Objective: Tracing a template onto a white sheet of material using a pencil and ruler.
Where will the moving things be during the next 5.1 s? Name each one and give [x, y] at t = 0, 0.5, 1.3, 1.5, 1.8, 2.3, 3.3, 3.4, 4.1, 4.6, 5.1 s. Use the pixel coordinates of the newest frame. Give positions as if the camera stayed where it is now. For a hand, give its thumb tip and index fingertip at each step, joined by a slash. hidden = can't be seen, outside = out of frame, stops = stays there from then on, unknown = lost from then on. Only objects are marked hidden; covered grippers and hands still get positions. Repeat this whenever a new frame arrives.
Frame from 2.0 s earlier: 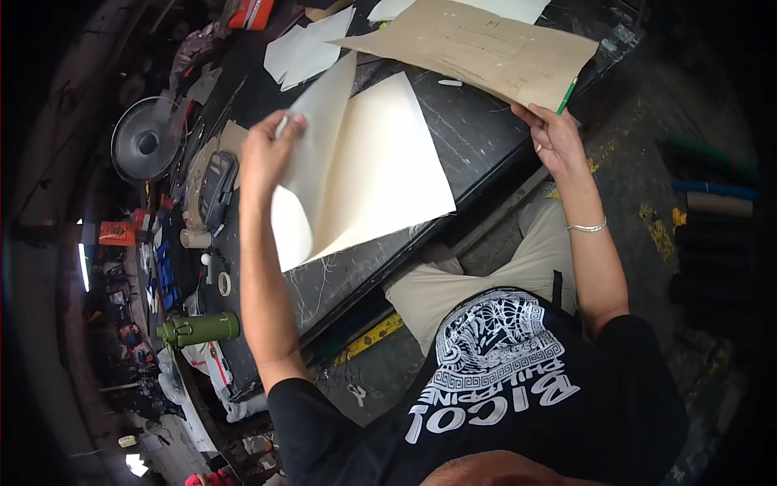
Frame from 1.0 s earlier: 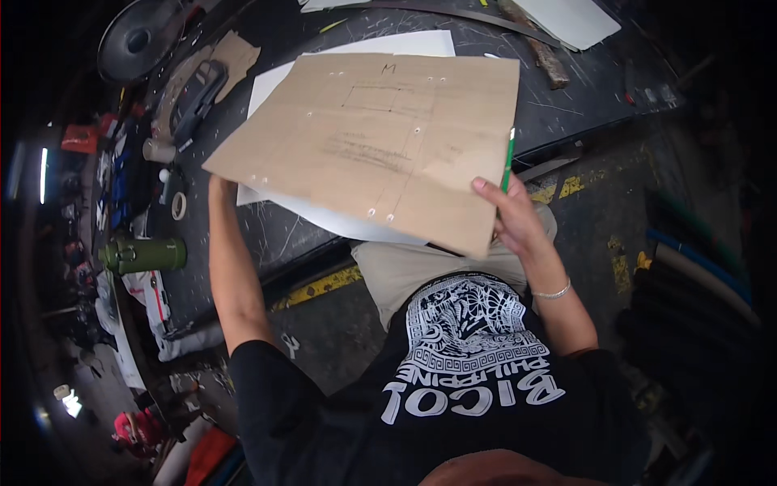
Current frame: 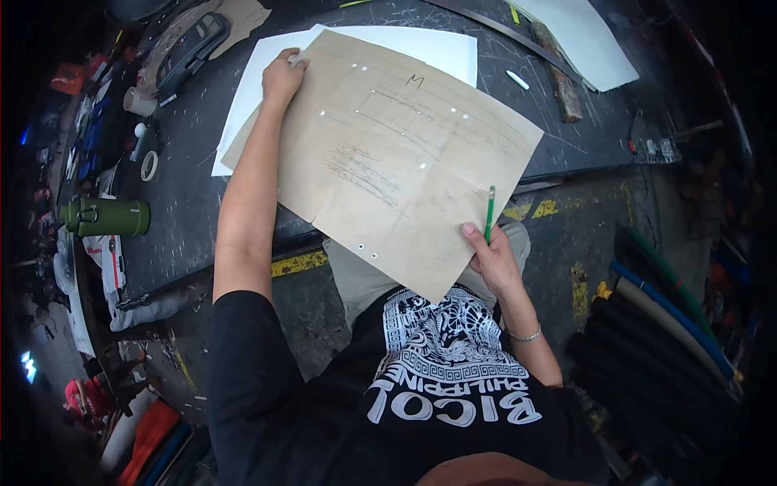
brown cardboard template marked M: [388, 152] [377, 149] [371, 166] [372, 165] [372, 167] [373, 165] [365, 169] [366, 169] [357, 167] [376, 157] [400, 140]
green pencil: [489, 215] [466, 154] [319, 65] [323, 62] [323, 63] [327, 59] [310, 35] [313, 34] [348, 27] [560, 214] [446, 200]
left hand: [308, 60]/[298, 52] [300, 59]/[309, 47] [295, 61]/[303, 54] [296, 59]/[303, 54] [296, 60]/[302, 55] [300, 60]/[304, 54] [306, 60]/[302, 55] [307, 59]/[304, 54] [318, 54]/[315, 48] [302, 54]/[300, 47] [475, 148]/[459, 116]
right hand: [464, 226]/[460, 233] [431, 145]/[423, 175] [315, 63]/[318, 52] [317, 61]/[318, 49] [317, 62]/[320, 48] [320, 57]/[318, 39] [310, 31]/[317, 29] [311, 30]/[318, 28] [350, 26]/[349, 27] [537, 215]/[520, 208] [450, 222]/[457, 192]

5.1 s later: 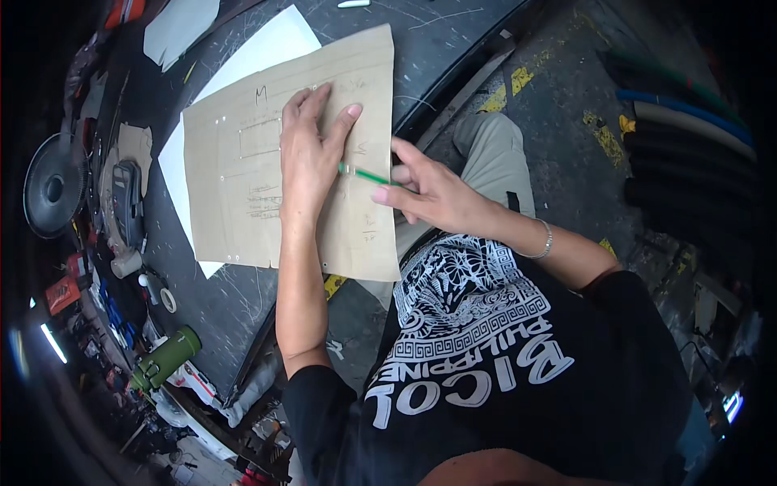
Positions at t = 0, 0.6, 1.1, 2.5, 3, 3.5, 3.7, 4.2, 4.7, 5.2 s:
green pencil: [370, 177] [377, 162] [383, 163] [394, 195] [398, 200] [397, 203] [397, 205] [402, 206] stops
white sheet of material: [392, 128] [387, 126] [391, 98] [394, 96] [396, 93] [395, 96] [396, 95] stops
left hand: [362, 109]/[330, 89] [377, 115]/[351, 84] [385, 116]/[366, 81] unknown
right hand: [383, 200]/[381, 158] [374, 183]/[389, 120] [382, 186]/[396, 117] [394, 194]/[401, 115] [393, 196]/[401, 118] [395, 200]/[400, 121] [397, 202]/[399, 121] [396, 199]/[403, 124] [397, 201]/[404, 131] [396, 200]/[404, 130]

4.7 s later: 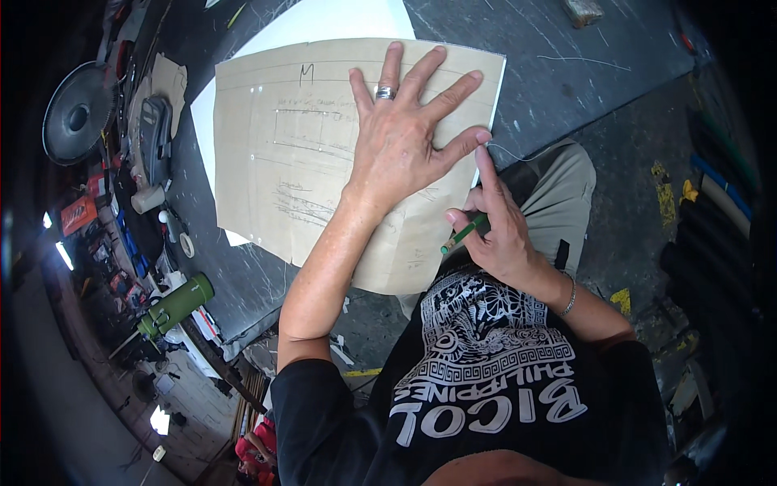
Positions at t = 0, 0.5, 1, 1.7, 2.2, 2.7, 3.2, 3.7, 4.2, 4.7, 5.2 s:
brown cardboard template marked M: [342, 164] [343, 158] [344, 151] [344, 152] [339, 152] [337, 153] [336, 154] [333, 155] [332, 155] [335, 175] [363, 177]
green pencil: [465, 231] [464, 229] hidden hidden [573, 65] [546, 50] [537, 72] [473, 61] [499, 90] hidden hidden
white sheet of material: [498, 103] [496, 103] [486, 115] [460, 177] [460, 177] [460, 177] [460, 177] [460, 177] [455, 178] hidden hidden
right hand: [457, 217]/[487, 147] [455, 215]/[487, 145] [453, 217]/[484, 142] [486, 189]/[474, 163] [546, 58]/[527, 48] [518, 43]/[506, 35] [510, 53]/[513, 30] [479, 70]/[488, 29] [483, 63]/[498, 43] [467, 50]/[476, 29] [460, 16]/outside

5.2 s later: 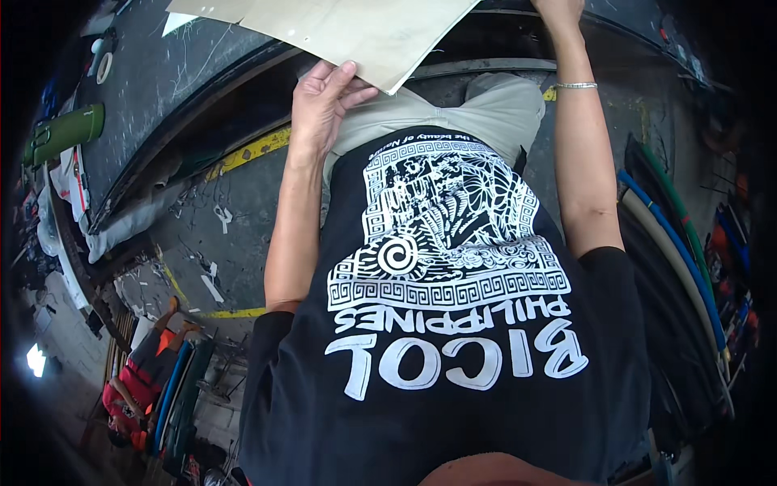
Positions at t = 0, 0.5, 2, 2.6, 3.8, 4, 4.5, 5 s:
brown cardboard template marked M: [346, 24] [343, 17] outside outside outside outside outside outside
green pencil: hidden hidden [605, 29] [613, 33] [622, 43] [667, 97] [679, 86] [607, 109]
left hand: [353, 63]/[363, 55] [361, 61]/[359, 64] outside outside outside outside outside outside
right hand: outside outside [577, 3]/outside [583, 25]/[589, 23] [598, 12]/[587, 1] [633, 71]/[658, 75] [728, 213]/[732, 166] [717, 176]/[708, 131]

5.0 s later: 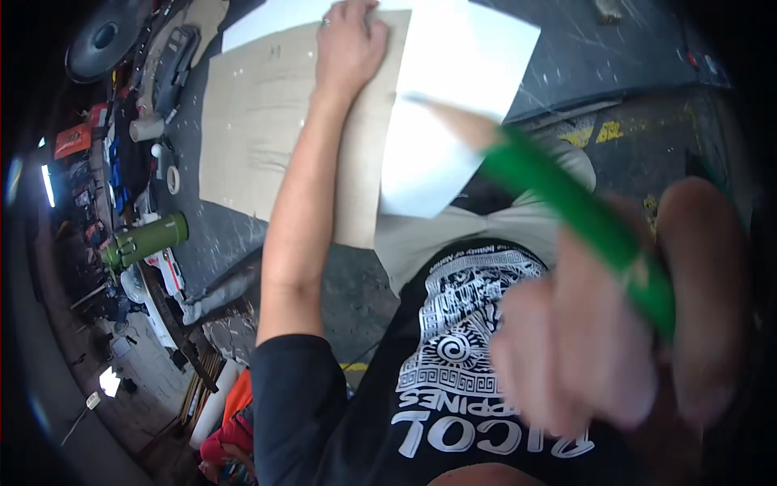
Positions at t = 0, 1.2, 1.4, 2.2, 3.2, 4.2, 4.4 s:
brown cardboard template marked M: [291, 128] [267, 171] [265, 172] [274, 167] [301, 160] [266, 133] [266, 133]
green pencil: [577, 207] outside outside [479, 96] hidden hidden hidden
long metal ruler: hidden outside outside [380, 64] [409, 63] [358, 75] [336, 102]
left hand: [371, 22]/[365, 9] [390, 84]/[390, 63] [392, 83]/[388, 63] [385, 78]/[364, 59] [384, 77]/[366, 54] [336, 78]/[326, 59] [331, 97]/[319, 78]
right hand: [714, 235]/[704, 171] outside outside [517, 79]/[516, 67] [575, 109]/[576, 98] [615, 169]/[609, 161] [681, 104]/[677, 96]

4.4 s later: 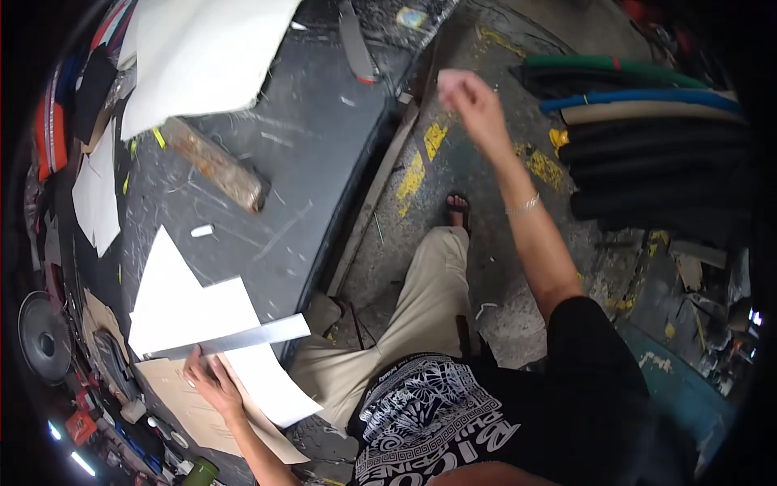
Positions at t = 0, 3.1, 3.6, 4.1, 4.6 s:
green pencil: hidden [436, 273] [381, 311] [387, 303] [392, 295]
long metal ruler: [225, 343] [241, 356] stops
left hand: [216, 359]/[200, 349] [438, 291]/[433, 295] [380, 331]/[374, 333] [382, 353]/[386, 351] [384, 328]/[392, 319]

